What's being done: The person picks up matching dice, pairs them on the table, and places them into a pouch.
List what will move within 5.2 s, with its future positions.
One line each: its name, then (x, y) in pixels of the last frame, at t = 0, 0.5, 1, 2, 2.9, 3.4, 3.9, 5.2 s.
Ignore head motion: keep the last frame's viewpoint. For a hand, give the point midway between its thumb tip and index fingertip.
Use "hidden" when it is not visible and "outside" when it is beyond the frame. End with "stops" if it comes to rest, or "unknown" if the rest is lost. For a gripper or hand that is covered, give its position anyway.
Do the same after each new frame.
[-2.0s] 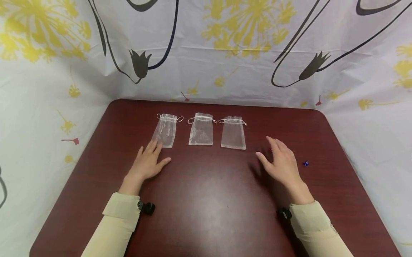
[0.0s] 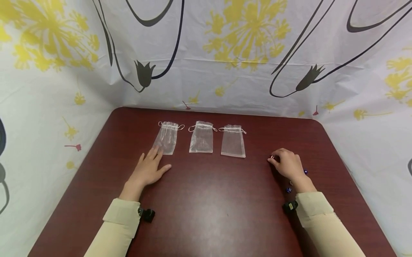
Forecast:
red die: (272, 158) (269, 154) (258, 154) (218, 163) (195, 176) stops
right hand: (274, 158) (272, 154) (260, 154) (219, 165) (197, 180) (212, 168) (219, 165) (250, 161)

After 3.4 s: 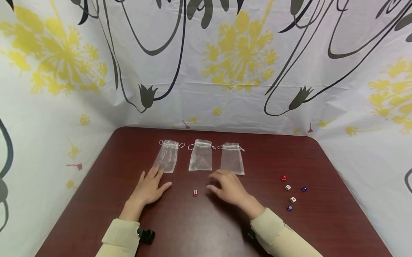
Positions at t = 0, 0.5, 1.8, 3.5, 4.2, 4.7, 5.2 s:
right hand: (211, 182) (218, 180) (249, 175) (280, 174) (284, 178) (285, 179) (280, 175)

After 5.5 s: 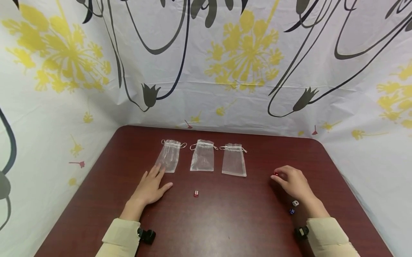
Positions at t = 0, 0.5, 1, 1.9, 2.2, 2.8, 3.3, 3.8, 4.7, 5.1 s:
red die: (276, 174) (264, 173) (254, 175) (235, 178) (228, 181) (216, 184) (213, 190) stops
right hand: (277, 175) (265, 174) (255, 176) (235, 179) (229, 182) (217, 186) (214, 193) (214, 191) (217, 181) (214, 176)

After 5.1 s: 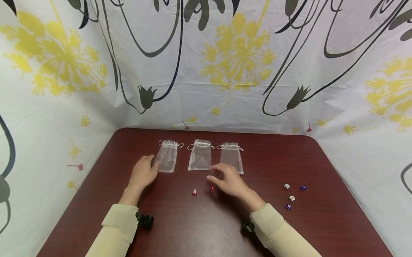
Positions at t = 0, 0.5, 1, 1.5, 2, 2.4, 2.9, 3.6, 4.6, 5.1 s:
sheer white drawstring pouch: (167, 156) (167, 156) (165, 156) (175, 151) (195, 152) (201, 160) (198, 162) (193, 167) (193, 168) (183, 162)
left hand: (160, 159) (158, 156) (161, 162) (170, 157) (187, 158) (193, 165) (194, 154) (195, 157) (193, 161) (181, 157)
right hand: (211, 174) (205, 164) (204, 164) (206, 160) (213, 152) (214, 152) (211, 156) (205, 156) (203, 163) (202, 161)

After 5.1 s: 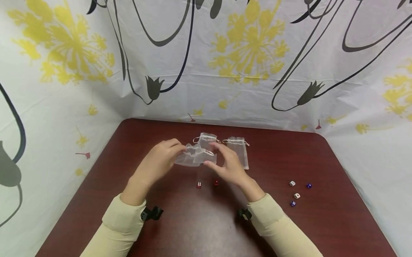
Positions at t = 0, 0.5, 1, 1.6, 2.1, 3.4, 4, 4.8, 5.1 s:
red die: (199, 185) (199, 185) (199, 185) (200, 183) (203, 168) (210, 149) (202, 147) (191, 172) (195, 170)
sheer white drawstring pouch: (190, 156) (186, 154) (187, 155) (187, 158) (187, 159) (189, 159) (200, 158) (189, 162) (192, 161)
left hand: (188, 151) (183, 150) (183, 150) (183, 153) (183, 154) (186, 153) (197, 152) (190, 154) (190, 153)
right hand: (209, 156) (204, 171) (201, 184) (203, 183) (207, 170) (213, 151) (206, 148) (218, 154) (223, 157)

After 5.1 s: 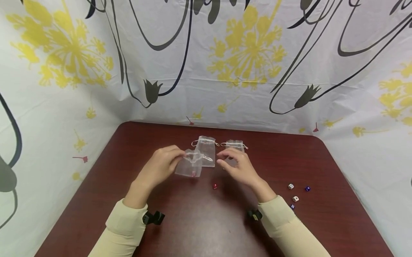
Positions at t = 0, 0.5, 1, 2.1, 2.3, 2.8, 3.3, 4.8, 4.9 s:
red die: (215, 186) (215, 186) (215, 186) (214, 185) (214, 182) (215, 168) (217, 150) (194, 173) (195, 173)
right hand: (221, 159) (219, 167) (218, 176) (217, 187) (216, 184) (217, 170) (219, 154) (223, 161) (228, 162)

